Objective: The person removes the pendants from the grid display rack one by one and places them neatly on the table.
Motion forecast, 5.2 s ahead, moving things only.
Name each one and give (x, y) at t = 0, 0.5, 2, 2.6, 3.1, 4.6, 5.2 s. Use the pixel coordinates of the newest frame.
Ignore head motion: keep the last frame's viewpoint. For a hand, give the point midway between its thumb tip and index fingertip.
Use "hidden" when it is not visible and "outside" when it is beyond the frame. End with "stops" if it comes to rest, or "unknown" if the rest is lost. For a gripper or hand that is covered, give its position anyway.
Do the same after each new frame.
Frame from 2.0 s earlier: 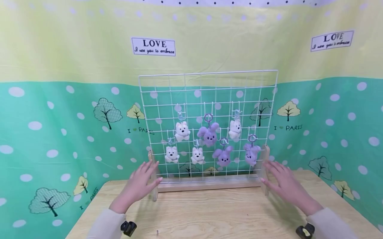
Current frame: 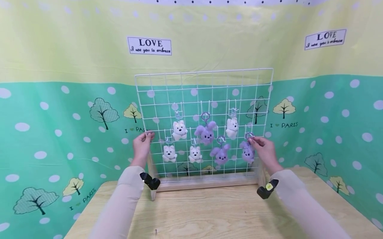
purple plush bunny pendant: (248, 153) (247, 152) (246, 157) (229, 175) (209, 193) (181, 216) (182, 210)
right hand: (249, 139) (250, 140) (248, 142) (228, 161) (206, 181) (177, 199) (179, 195)

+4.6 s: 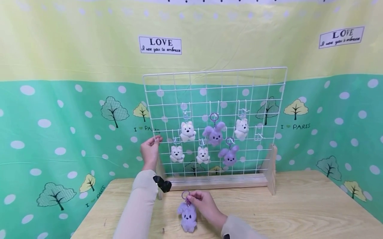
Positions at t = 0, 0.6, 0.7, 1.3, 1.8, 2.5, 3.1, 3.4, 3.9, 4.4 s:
purple plush bunny pendant: (188, 217) (189, 211) stops
white plush dog pendant: (242, 129) (242, 129) (242, 129) (242, 129) (242, 129) (242, 129) (241, 129) (240, 129) (243, 128) (241, 137)
right hand: (185, 199) (186, 195) (187, 196) (192, 192) (203, 168) (242, 129) (243, 112) (242, 113) (245, 112) (242, 123)

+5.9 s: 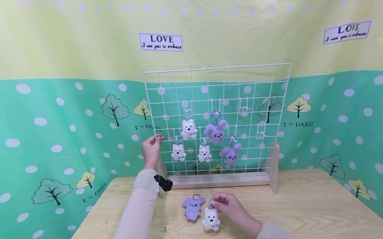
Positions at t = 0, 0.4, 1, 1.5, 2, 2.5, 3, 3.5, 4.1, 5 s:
right hand: (209, 204) (207, 201) (208, 199) (208, 199) (210, 196) (226, 164) (236, 143) stops

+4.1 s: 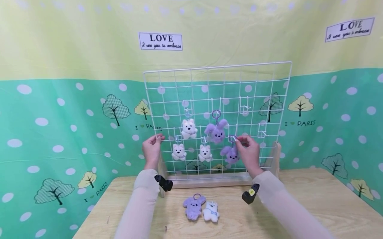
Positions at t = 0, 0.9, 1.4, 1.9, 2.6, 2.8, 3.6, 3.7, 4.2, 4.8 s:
purple plush bunny pendant: (231, 154) (232, 159) (235, 170) (228, 186) (231, 222) (232, 222) (230, 210) stops
right hand: (235, 140) (237, 141) (237, 150) (230, 168) (229, 200) (229, 199) (226, 186) (227, 186) (228, 188) (227, 193)

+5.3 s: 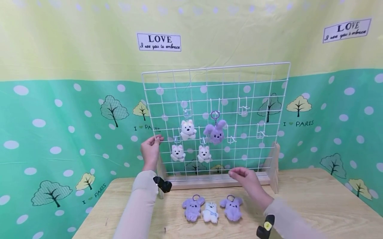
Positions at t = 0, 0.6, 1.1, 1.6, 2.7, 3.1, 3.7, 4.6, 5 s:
purple plush bunny pendant: (215, 133) (215, 133) (215, 133) (212, 133) (217, 131) (221, 139) (237, 170) (254, 215) (254, 212)
right hand: (228, 174) (225, 130) (220, 115) (217, 116) (220, 111) (223, 115) (238, 147) (253, 191) (253, 188)

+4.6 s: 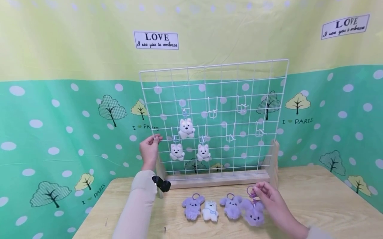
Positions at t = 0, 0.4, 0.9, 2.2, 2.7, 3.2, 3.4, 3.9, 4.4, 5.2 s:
left hand: (155, 136) (155, 136) (155, 136) (148, 133) (148, 120) (172, 118) (174, 118) (178, 115) (182, 112) (182, 114)
right hand: (252, 190) (252, 186) (253, 188) (273, 159) (281, 134) (275, 125) (272, 125) stops

